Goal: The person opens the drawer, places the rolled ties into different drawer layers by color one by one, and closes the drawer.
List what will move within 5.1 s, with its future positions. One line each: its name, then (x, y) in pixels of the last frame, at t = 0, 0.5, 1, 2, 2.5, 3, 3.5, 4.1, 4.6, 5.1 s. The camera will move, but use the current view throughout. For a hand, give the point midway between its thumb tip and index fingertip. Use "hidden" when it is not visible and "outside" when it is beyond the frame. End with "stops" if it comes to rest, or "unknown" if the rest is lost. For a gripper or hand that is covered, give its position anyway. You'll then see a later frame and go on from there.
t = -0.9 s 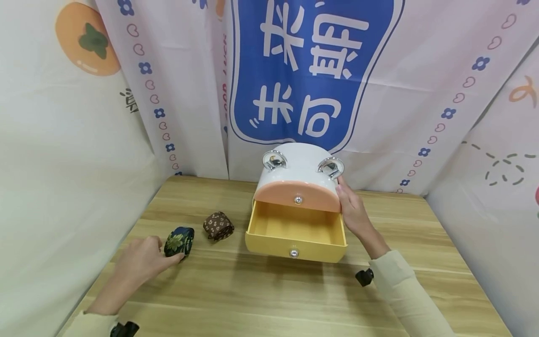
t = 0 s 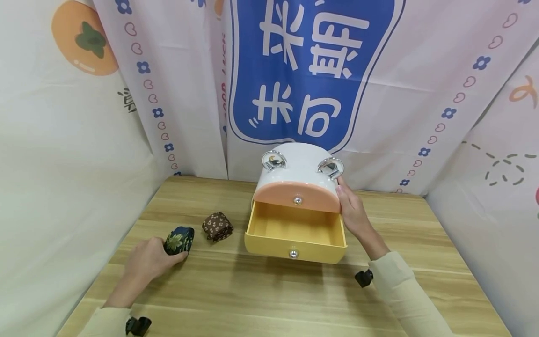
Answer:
dark blue floral rolled tie: (179, 241) (178, 241) (175, 243) (188, 232) (194, 226) (207, 226) (227, 232) (236, 246) (235, 249) (230, 251)
left hand: (169, 257) (168, 256) (163, 258) (172, 246) (181, 238) (193, 239) (211, 244) (224, 256) (220, 260) (214, 261)

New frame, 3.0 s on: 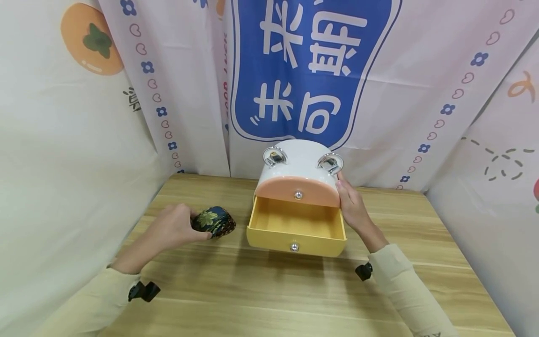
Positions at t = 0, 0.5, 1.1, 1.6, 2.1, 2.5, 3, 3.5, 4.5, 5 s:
dark blue floral rolled tie: (210, 221) (229, 227) (238, 241) (237, 244) (232, 246) stops
brown patterned rolled tie: (228, 226) (228, 226) (228, 226) (228, 226) (228, 226) (228, 226) (228, 226) (217, 219) (214, 216) (214, 212)
left hand: (196, 233) (214, 238) (226, 251) (223, 255) (216, 255) (199, 225) (203, 225) (207, 224) (202, 218) (201, 215)

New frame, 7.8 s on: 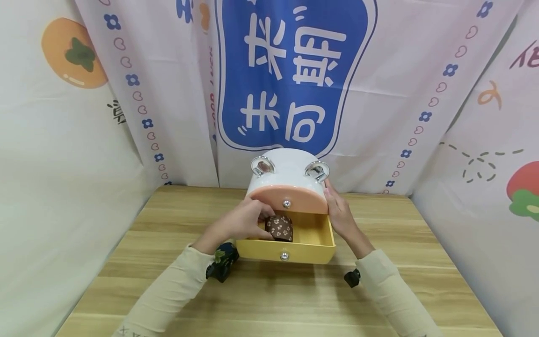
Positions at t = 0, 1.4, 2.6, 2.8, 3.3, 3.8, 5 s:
yellow drawer: (286, 240) (286, 240) (286, 239) (286, 238) (286, 232) (286, 225) (285, 220)
left hand: (267, 230) (262, 258) (280, 263) (278, 263) (276, 252) (278, 240) (275, 241)
right hand: (318, 184) (310, 182) stops

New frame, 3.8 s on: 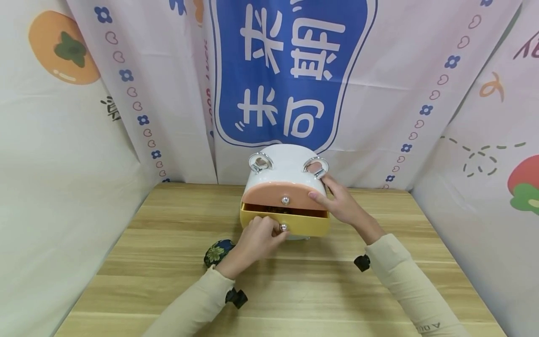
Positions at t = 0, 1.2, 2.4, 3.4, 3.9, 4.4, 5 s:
pale green drawer: (293, 237) (293, 237) (293, 237) (293, 237) (284, 235) (283, 238) (284, 244)
left hand: (277, 238) (274, 239) (274, 241) (274, 240) (273, 242) (273, 248) (272, 263)

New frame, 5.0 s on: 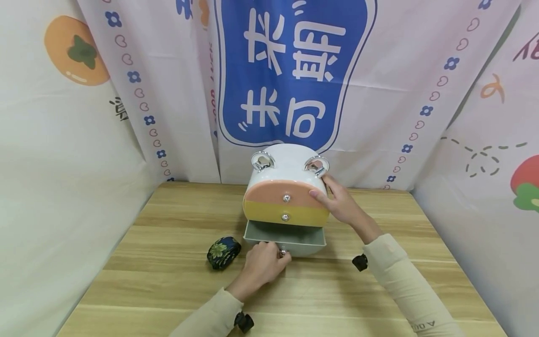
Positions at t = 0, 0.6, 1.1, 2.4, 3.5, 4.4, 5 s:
dark blue floral rolled tie: (224, 253) (224, 253) (224, 253) (223, 252) (218, 241) (237, 232) (263, 231)
left hand: (273, 259) (273, 268) (272, 270) (208, 264) (205, 248) (222, 236) (249, 235)

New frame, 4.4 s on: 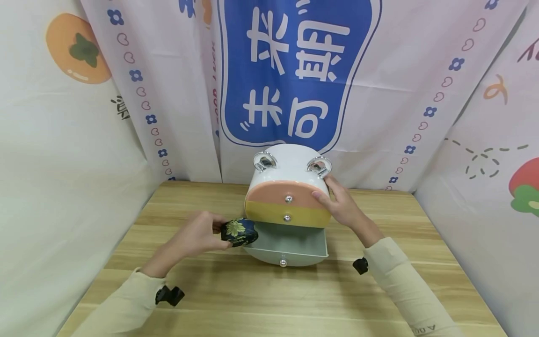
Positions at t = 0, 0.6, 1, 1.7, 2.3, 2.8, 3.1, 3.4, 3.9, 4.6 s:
dark blue floral rolled tie: (239, 232) (265, 231) (275, 235) (282, 240) stops
left hand: (224, 236) (250, 236) (263, 237) (268, 242) (265, 238) (259, 242) (259, 255) (265, 267) (270, 273) (275, 268)

